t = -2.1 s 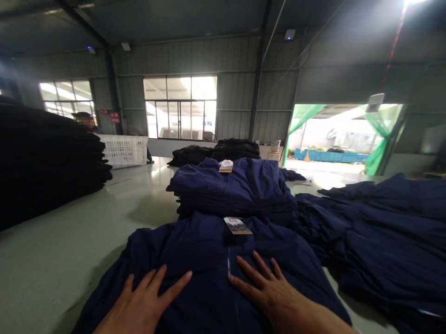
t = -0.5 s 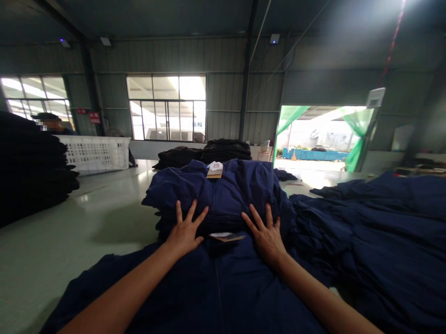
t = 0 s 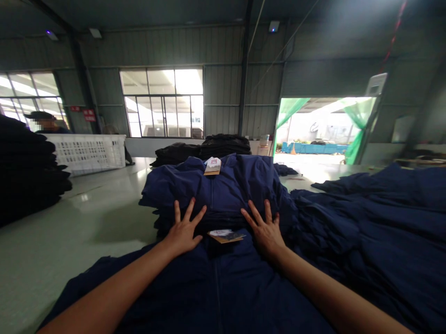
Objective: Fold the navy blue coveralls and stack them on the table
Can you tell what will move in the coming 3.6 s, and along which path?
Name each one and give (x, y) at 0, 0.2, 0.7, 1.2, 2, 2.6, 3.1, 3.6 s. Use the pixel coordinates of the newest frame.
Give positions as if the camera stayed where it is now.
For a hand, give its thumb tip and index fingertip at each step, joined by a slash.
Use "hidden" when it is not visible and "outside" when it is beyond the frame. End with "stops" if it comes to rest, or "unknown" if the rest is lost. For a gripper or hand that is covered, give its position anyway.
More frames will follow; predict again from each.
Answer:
folded navy blue coveralls: (206, 292) (206, 292) (206, 292) (201, 270) (198, 274) (158, 293) outside outside
stack of folded navy coveralls: (217, 197) (218, 190) (219, 183) (223, 189) stops
left hand: (199, 235)/(205, 207) (201, 224)/(207, 198) (202, 206)/(206, 193) (174, 269)/(177, 241) (158, 296)/(161, 260) outside/(114, 310) unknown
right hand: (261, 229)/(241, 210) (256, 220)/(240, 202) (249, 208)/(242, 194) outside/(242, 264) (274, 307)/(242, 267) (254, 296)/(213, 266) (145, 298)/(120, 264) outside/(46, 294)

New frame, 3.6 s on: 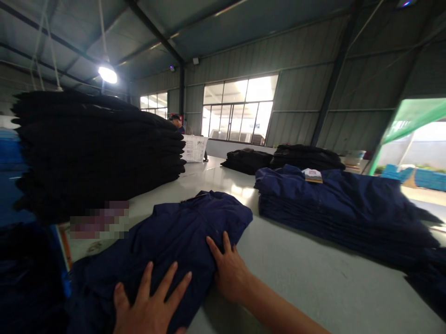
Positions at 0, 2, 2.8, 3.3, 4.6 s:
folded navy blue coveralls: (167, 255) (154, 240) (173, 230) stops
right hand: (219, 274)/(208, 237) (201, 232)/(203, 216) (211, 249)/(210, 229) (360, 330)/(346, 290) outside

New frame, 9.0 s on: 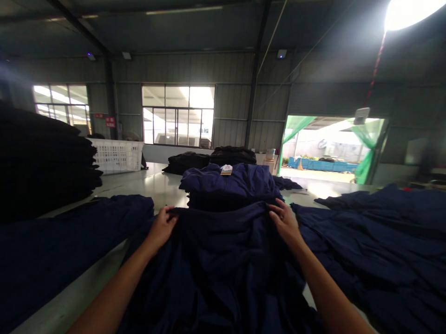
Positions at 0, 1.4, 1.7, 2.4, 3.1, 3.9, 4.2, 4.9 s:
loose navy blue coveralls: (223, 269) (221, 271) (221, 271) (221, 271) (221, 271) (215, 287) (219, 305) (216, 303)
right hand: (272, 214)/(273, 201) (271, 192)/(278, 188) (264, 184)/(270, 185) (260, 203)/(258, 188) (262, 208)/(258, 193) (244, 289)/(242, 264) outside/(248, 301) (273, 300)/(259, 292)

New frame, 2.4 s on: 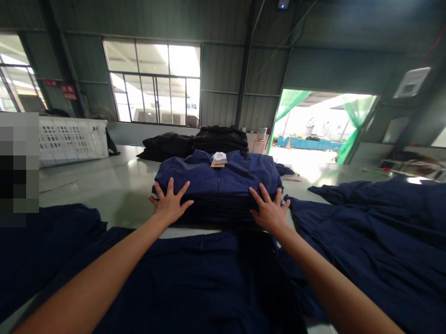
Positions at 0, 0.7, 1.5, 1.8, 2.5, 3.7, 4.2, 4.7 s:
loose navy blue coveralls: (206, 288) (206, 288) (192, 323) outside outside (191, 301) (189, 297) (198, 297)
left hand: (191, 202)/(187, 183) (189, 223)/(195, 195) outside outside outside (138, 274)/(139, 255) unknown
right hand: (253, 209)/(250, 189) (254, 212)/(249, 193) outside/(223, 332) outside outside (242, 275)/(238, 261) (182, 320)/(189, 278) (174, 329)/(177, 289)

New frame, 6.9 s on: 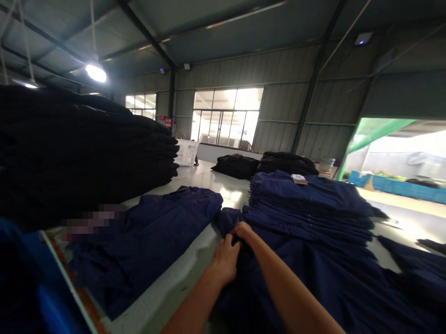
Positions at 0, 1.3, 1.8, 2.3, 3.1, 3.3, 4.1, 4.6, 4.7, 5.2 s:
loose navy blue coveralls: (296, 283) (325, 324) (303, 304) (309, 313) (313, 321) (318, 333) (304, 311) outside (323, 332) (313, 321)
left hand: (232, 266)/(242, 247) (245, 261)/(252, 255) (241, 238)/(243, 235) (260, 289)/(261, 262) (283, 310)/(279, 275) outside/(344, 314) outside outside/(388, 255) (357, 279)/(329, 245) (307, 319)/(308, 296)
right hand: (230, 218)/(232, 217) (391, 281)/(390, 292) (398, 292)/(390, 283) (415, 310)/(387, 288) outside/(383, 315) outside outside (404, 270)/(388, 262) (377, 247)/(360, 232) (343, 295)/(331, 278)

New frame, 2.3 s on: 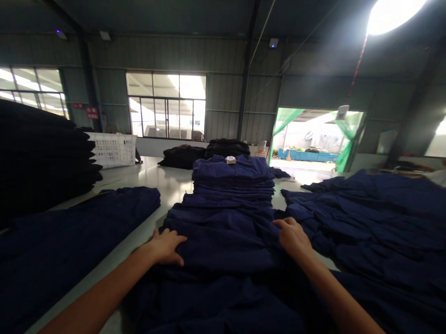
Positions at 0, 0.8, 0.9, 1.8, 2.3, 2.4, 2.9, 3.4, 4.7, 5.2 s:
loose navy blue coveralls: (223, 264) (225, 269) (227, 276) (221, 264) (227, 275) (224, 275) (224, 269) (217, 265) (230, 271) (235, 271)
left hand: (183, 265)/(190, 241) (201, 273)/(205, 245) (239, 268)/(243, 253) (294, 296)/(297, 265) (290, 249)/(263, 202) (247, 226)/(235, 207) (214, 271)/(218, 253) (166, 230)/(173, 219) outside/(220, 324) unknown
right hand: (280, 231)/(270, 224) (281, 259)/(267, 242) (308, 260)/(289, 247) (328, 262)/(309, 244) (269, 209)/(265, 207) (257, 198)/(252, 191) (246, 240)/(243, 231) (228, 251)/(230, 233) outside/(245, 314) (268, 261)/(266, 269)

